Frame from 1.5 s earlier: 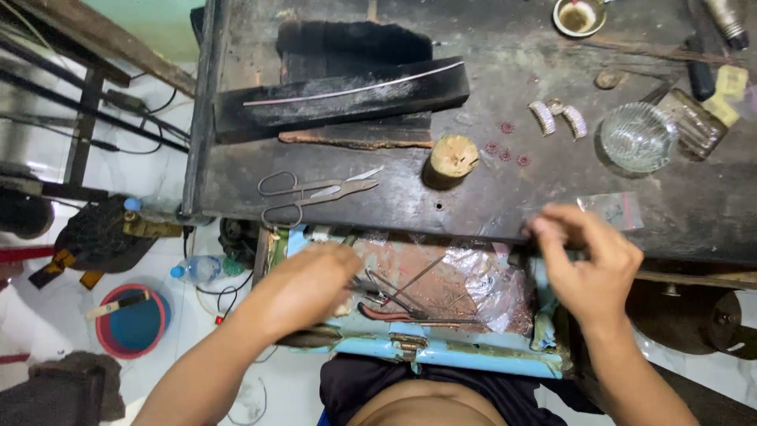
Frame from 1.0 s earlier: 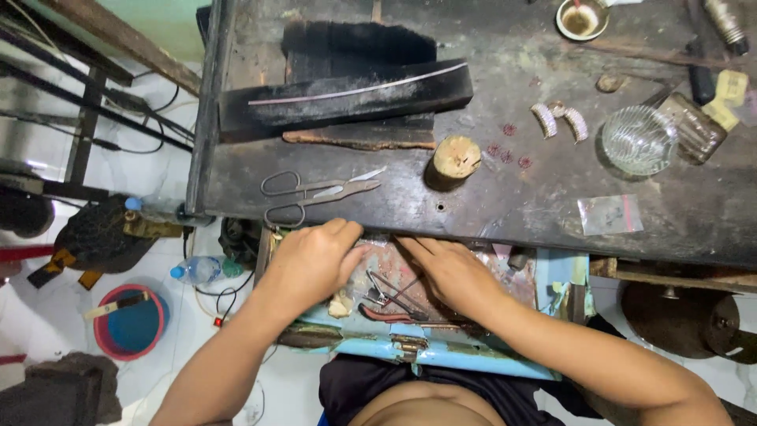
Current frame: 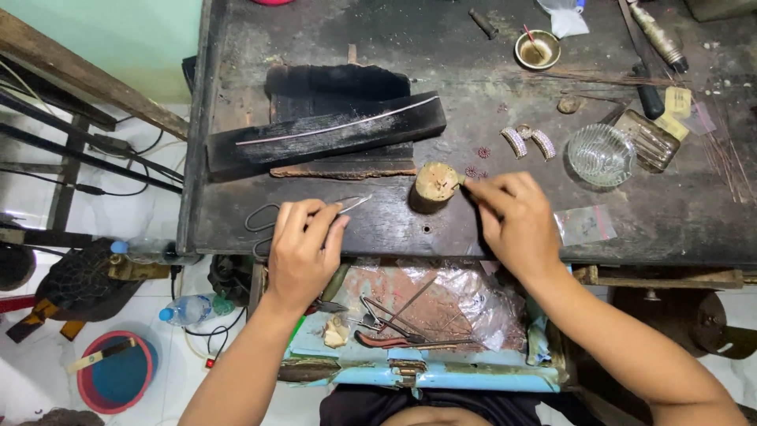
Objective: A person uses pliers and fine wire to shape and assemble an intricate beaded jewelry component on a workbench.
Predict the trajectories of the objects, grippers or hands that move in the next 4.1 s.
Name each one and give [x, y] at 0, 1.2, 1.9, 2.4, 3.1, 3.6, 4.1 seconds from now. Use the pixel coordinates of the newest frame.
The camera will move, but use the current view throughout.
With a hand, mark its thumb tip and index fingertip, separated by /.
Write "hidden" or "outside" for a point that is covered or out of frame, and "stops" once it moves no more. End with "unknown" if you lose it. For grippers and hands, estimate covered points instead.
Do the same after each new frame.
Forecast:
small olive-green brush: [466, 185] [479, 170] [452, 156] [484, 162] [488, 222] [448, 231] [461, 198]
left hand: [345, 217]/[339, 207] [337, 212]/[339, 212] [337, 212]/[338, 210] [336, 212]/[338, 210] [333, 212]/[335, 212] [331, 211]/[331, 211] [340, 216]/[340, 211]
right hand: [479, 195]/[469, 191] [488, 180]/[487, 163] [462, 169]/[464, 154] [496, 174]/[496, 176] [500, 243]/[489, 240] [458, 252]/[451, 248] [456, 216]/[457, 217]

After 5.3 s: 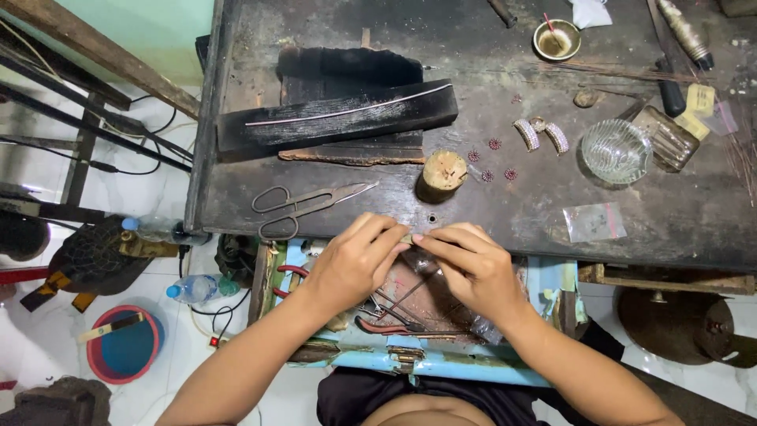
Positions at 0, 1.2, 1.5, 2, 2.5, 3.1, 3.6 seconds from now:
small olive-green brush: [408, 238] [406, 196] [413, 217] [449, 224] [405, 184] [416, 206] [426, 227]
left hand: [406, 244]/[407, 232] [389, 207]/[388, 205] [405, 234]/[401, 232] [438, 239]/[433, 236] [396, 200]/[389, 197] [433, 249]/[431, 245] [406, 220]/[401, 204]
right hand: [430, 248]/[414, 244] [493, 211]/[498, 200] [521, 211]/[514, 199] [527, 205]/[545, 197] [507, 204]/[530, 194] [440, 255]/[439, 245] [446, 239]/[430, 235]

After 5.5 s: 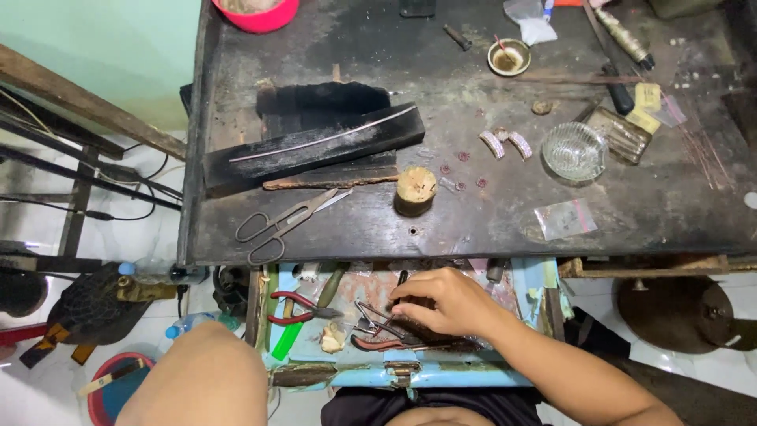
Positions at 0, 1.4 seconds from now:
long curved silver wire: [325, 140] [372, 148]
left hand: [299, 404]/[300, 390] [318, 195]/[321, 198]
right hand: [397, 307]/[392, 299] [466, 278]/[471, 263]

